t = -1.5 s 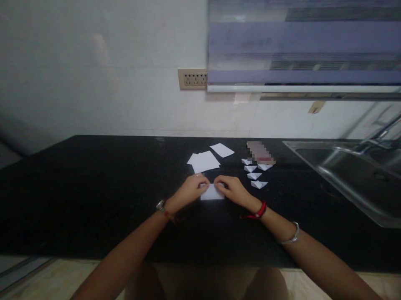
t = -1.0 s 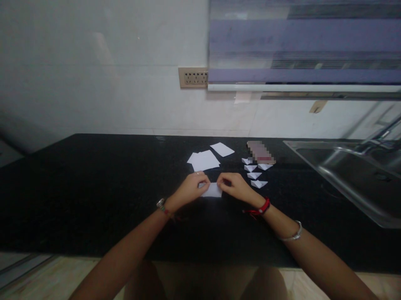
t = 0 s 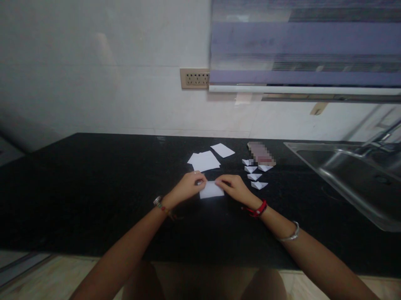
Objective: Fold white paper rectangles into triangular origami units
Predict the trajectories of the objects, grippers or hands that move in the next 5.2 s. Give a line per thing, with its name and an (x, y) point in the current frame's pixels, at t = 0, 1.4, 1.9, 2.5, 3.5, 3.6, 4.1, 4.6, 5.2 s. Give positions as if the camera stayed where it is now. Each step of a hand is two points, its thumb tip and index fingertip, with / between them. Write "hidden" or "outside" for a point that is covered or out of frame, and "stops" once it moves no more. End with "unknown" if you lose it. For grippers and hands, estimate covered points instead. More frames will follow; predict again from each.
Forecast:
white folded paper: (212, 190) (213, 177) (213, 185) (211, 179) (209, 182) (208, 182) (210, 183) stops
left hand: (204, 183)/(206, 187) (206, 178)/(205, 180) stops
right hand: (217, 182)/(215, 185) (222, 176)/(222, 177) (218, 181)/(219, 181) (219, 180)/(212, 172) (217, 189)/(208, 183) (216, 190)/(208, 183) (217, 186)/(213, 181) (217, 183)/(214, 180) (217, 184)/(215, 177)

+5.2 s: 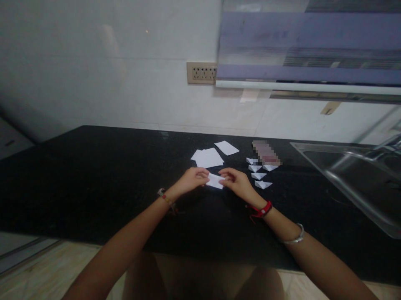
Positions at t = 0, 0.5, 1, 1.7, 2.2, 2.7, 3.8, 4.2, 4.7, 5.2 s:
white folded paper: (215, 181) (213, 183) (215, 183) (214, 189) (215, 186) (210, 179) (234, 167) (221, 181) (218, 176) (218, 180)
left hand: (210, 180)/(210, 178) (211, 178)/(210, 181) (213, 178)/(211, 181) (212, 184)/(214, 187) (211, 182)/(213, 185) (208, 176)/(208, 179) (198, 172)/(197, 176) (217, 189)/(220, 177) (216, 184)/(219, 171) (209, 179)/(215, 168)
right hand: (220, 182)/(219, 174) (219, 182)/(217, 180) (221, 178)/(220, 181) (219, 184)/(217, 186) (225, 184)/(223, 186) (228, 177)/(227, 178) (238, 167)/(239, 172) (226, 178)/(228, 183) (225, 180)/(221, 177) (227, 178)/(224, 178)

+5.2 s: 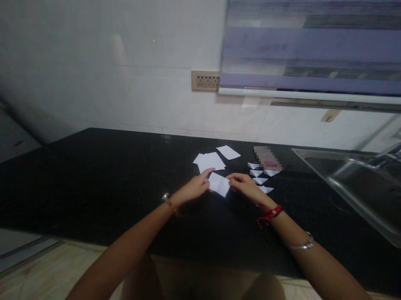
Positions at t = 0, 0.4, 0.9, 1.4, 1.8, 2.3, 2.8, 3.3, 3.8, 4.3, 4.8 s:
white folded paper: (219, 184) (219, 194) stops
left hand: (211, 182)/(217, 172) (213, 194)/(217, 187) (213, 195)/(218, 190) (213, 196)/(217, 190) (213, 195)/(219, 190) (213, 194)/(218, 190) (213, 193)/(217, 190) (213, 192)/(216, 191) (211, 191)/(217, 190) (210, 191)/(218, 189) (212, 190)/(211, 185)
right hand: (228, 183)/(225, 182) (228, 186)/(225, 185) (228, 189)/(221, 183) (228, 192)/(221, 192) (226, 194)/(221, 196) (223, 194)/(221, 197) (226, 195)/(221, 197) (228, 194)/(221, 196) (232, 194)/(226, 197) (236, 194)/(236, 198) (227, 195)/(222, 196)

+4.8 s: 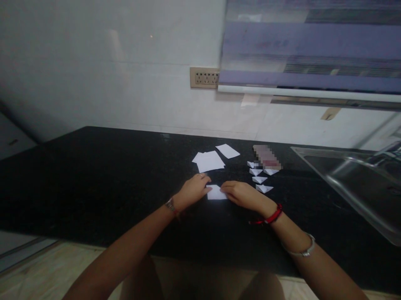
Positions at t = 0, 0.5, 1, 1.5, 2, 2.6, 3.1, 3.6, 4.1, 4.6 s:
left hand: (211, 189)/(211, 184) (211, 189)/(207, 183) (208, 189)/(212, 185) (211, 193)/(217, 191) (211, 192)/(218, 194) (212, 192)/(218, 196) (212, 192)/(217, 195) (213, 196)/(214, 196) (209, 197)/(208, 198) (209, 197)/(211, 198)
right hand: (227, 194)/(221, 195) (223, 193)/(219, 194) (220, 195)/(218, 193) (223, 193)/(220, 191) (223, 192)/(221, 192) (223, 192)/(220, 191) (224, 192)/(216, 188) stops

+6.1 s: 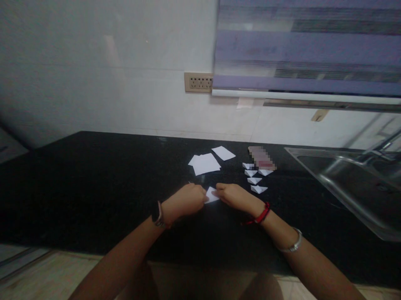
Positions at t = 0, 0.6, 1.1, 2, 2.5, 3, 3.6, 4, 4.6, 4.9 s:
left hand: (205, 200)/(202, 203) (208, 206)/(206, 197) (207, 195)/(207, 197) (207, 195)/(209, 196) (207, 199)/(213, 197) (204, 197)/(212, 198) (203, 195)/(209, 199) (202, 195)/(206, 198) (197, 193)/(201, 198) (202, 191)/(204, 194)
right hand: (218, 196)/(219, 198) (220, 199)/(214, 196) (218, 193)/(218, 196) (217, 189)/(216, 192) (218, 189)/(215, 190) (222, 193)/(215, 196) (226, 193)/(219, 197) (231, 192)/(224, 198) (231, 194)/(226, 199) (220, 194)/(216, 191)

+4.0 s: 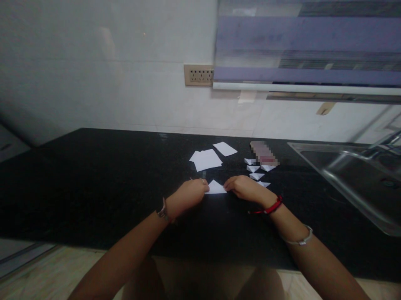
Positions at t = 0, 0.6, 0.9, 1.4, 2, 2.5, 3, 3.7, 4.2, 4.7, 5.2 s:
white folded paper: (216, 187) (215, 189) (213, 188) (211, 184) (211, 184) (212, 185) (212, 191) stops
left hand: (203, 190)/(207, 194) (198, 189)/(203, 194) (204, 187)/(205, 189) (209, 188)/(209, 182) (207, 185)/(208, 186) (206, 176)/(207, 177) (205, 185)/(206, 187) (203, 188)/(203, 189) (202, 190)/(204, 193) stops
right hand: (233, 188)/(225, 194) (233, 189)/(227, 195) (221, 190)/(218, 187) (219, 187)/(215, 185) (220, 189)/(215, 185) (221, 184)/(218, 184) (219, 188)/(217, 190) (218, 194)/(218, 195) (217, 193)/(220, 196) (221, 195)/(214, 193) (223, 196)/(221, 197)

